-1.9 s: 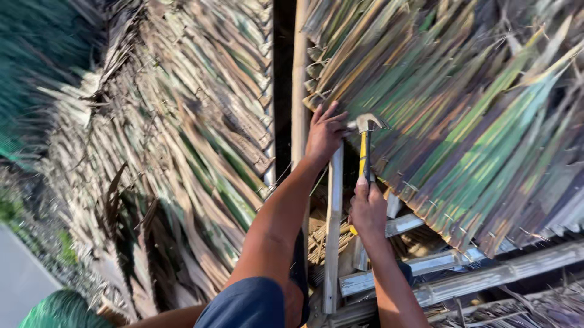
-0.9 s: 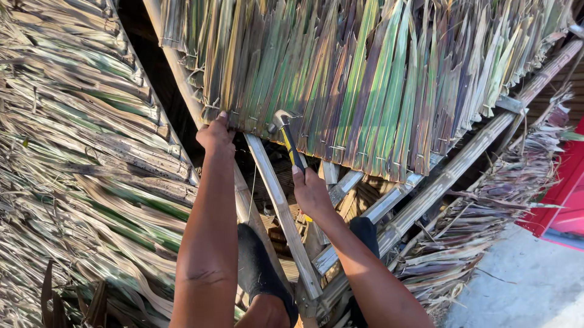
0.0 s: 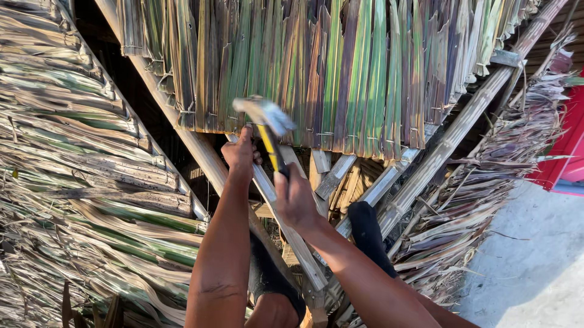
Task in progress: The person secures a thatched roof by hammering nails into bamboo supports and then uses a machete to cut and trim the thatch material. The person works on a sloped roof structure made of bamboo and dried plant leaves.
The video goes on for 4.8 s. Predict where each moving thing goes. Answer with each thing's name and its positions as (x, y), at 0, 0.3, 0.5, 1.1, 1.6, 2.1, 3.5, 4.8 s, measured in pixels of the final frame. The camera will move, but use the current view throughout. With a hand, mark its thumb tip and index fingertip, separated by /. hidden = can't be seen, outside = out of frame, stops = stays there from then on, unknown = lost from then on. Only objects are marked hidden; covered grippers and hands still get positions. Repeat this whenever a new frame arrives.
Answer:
claw hammer with yellow and black handle: (272, 150) (277, 130) (258, 145) (256, 134) (288, 139) outside outside (307, 151)
left hand: (247, 125)/(248, 140) (250, 128)/(248, 142) (249, 126)/(249, 143) (251, 129)/(253, 144) (218, 133)/(203, 135) unknown
right hand: (273, 166)/(278, 171) (281, 168)/(281, 169) (264, 163)/(276, 168) (270, 164)/(276, 164) (295, 160)/(304, 179) outside outside (314, 168)/(319, 181)

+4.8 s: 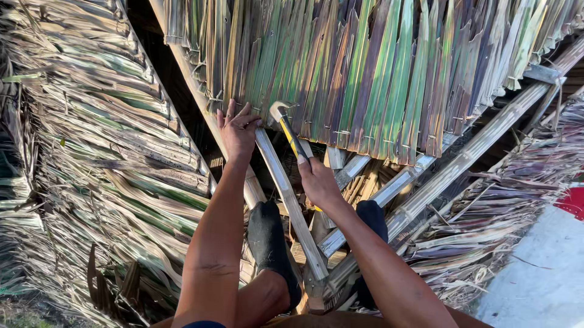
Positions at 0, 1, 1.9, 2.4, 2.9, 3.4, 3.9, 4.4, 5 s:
claw hammer with yellow and black handle: (294, 143) (293, 134) (272, 142) (279, 134) (281, 142) (269, 137) outside outside outside
left hand: (259, 122)/(258, 118) (261, 124)/(233, 132) (270, 119)/(273, 137) (272, 122)/(269, 139) (272, 123)/(270, 143) (262, 128)/(256, 139) outside outside outside
right hand: (298, 160)/(305, 173) (297, 153)/(306, 164) (275, 159)/(280, 169) (284, 158)/(291, 161) (287, 156)/(295, 158) (276, 155)/(293, 165) outside outside outside

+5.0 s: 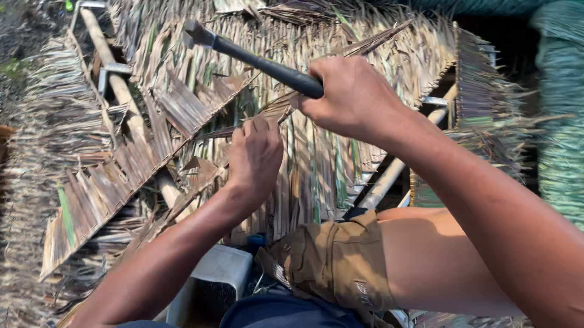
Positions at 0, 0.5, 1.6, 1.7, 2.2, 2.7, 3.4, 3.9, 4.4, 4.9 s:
claw hammer with yellow and black handle: (269, 68) hidden (449, 274) (454, 280) (446, 288) (439, 278) (476, 271) (573, 177) (275, 205) (449, 218)
long purple-brown thatch panel: (251, 128) (427, 117) (455, 172) (464, 170) (445, 183) (436, 173) (437, 156) (444, 172) stops
left hand: (267, 149)/(263, 129) (445, 95)/(458, 81) (413, 186)/(438, 187) (422, 187)/(447, 190) (401, 207)/(424, 203) (408, 223)/(425, 220) (417, 240)/(436, 235) (442, 220)/(435, 213) (266, 232)/(270, 221) (367, 270)/(373, 255)

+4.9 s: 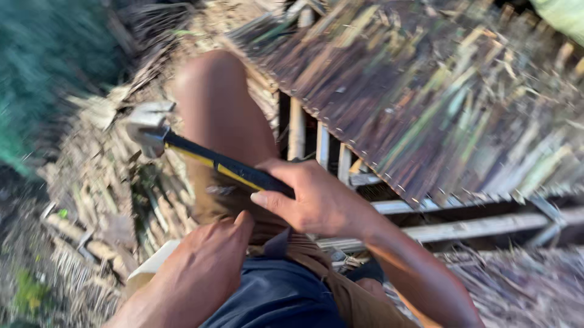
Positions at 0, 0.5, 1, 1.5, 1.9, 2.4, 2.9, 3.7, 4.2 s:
claw hammer with yellow and black handle: (224, 167) (477, 211) (439, 223) (430, 221) (430, 223) (424, 224) (423, 224) (432, 223) (463, 233)
left hand: (235, 249)/(241, 231) (406, 187)/(409, 185) (402, 193)/(409, 191) (403, 196)/(408, 194) (400, 196)/(408, 193) (378, 181)/(377, 180) (378, 184)/(377, 181) (409, 183)/(390, 207) (409, 185)/(389, 207)
right hand: (258, 198)/(259, 182) (471, 224)/(472, 233) (432, 243)/(431, 244) (429, 235)/(428, 241) (427, 237)/(425, 244) (419, 236)/(417, 246) (420, 237)/(420, 246) (428, 239)/(426, 246) (454, 247)/(446, 245)

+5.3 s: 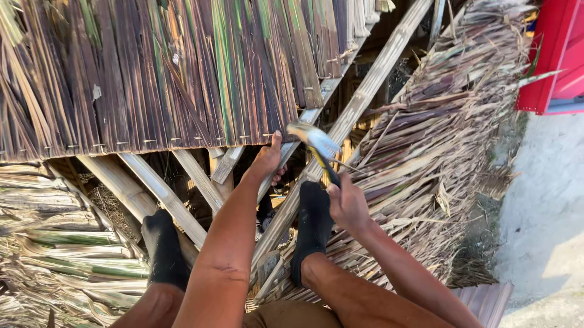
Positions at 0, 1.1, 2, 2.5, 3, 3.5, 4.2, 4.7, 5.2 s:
claw hammer with yellow and black handle: (326, 166) outside outside outside (233, 197) (260, 181) (249, 184) (270, 177) (262, 180)
left hand: (277, 133)/(283, 170) outside outside outside (162, 181)/(163, 171) (227, 158)/(227, 155) (226, 157)/(230, 154) (221, 141)/(221, 144) (210, 153)/(211, 166)
right hand: (331, 187)/(337, 185) outside outside outside (237, 208)/(254, 212) (267, 207)/(278, 208) (256, 209)/(269, 212) (271, 201)/(280, 210) (265, 205)/(276, 208)

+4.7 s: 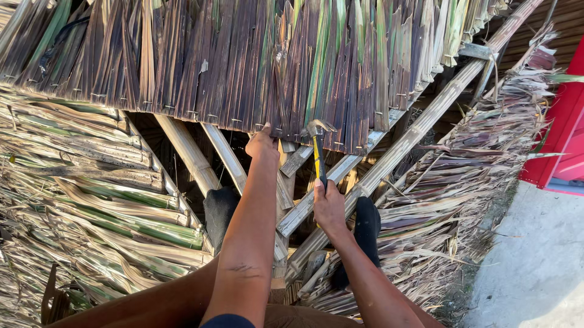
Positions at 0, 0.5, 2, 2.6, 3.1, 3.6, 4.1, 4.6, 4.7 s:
claw hammer with yellow and black handle: (319, 162) (315, 162) (311, 152) outside outside outside outside hidden (49, 315)
left hand: (269, 127)/(267, 130) (268, 130)/(266, 141) (263, 136)/(262, 144) outside outside outside outside unknown
right hand: (317, 182)/(318, 194) (315, 182)/(319, 189) (311, 172)/(320, 176) outside outside outside outside unknown

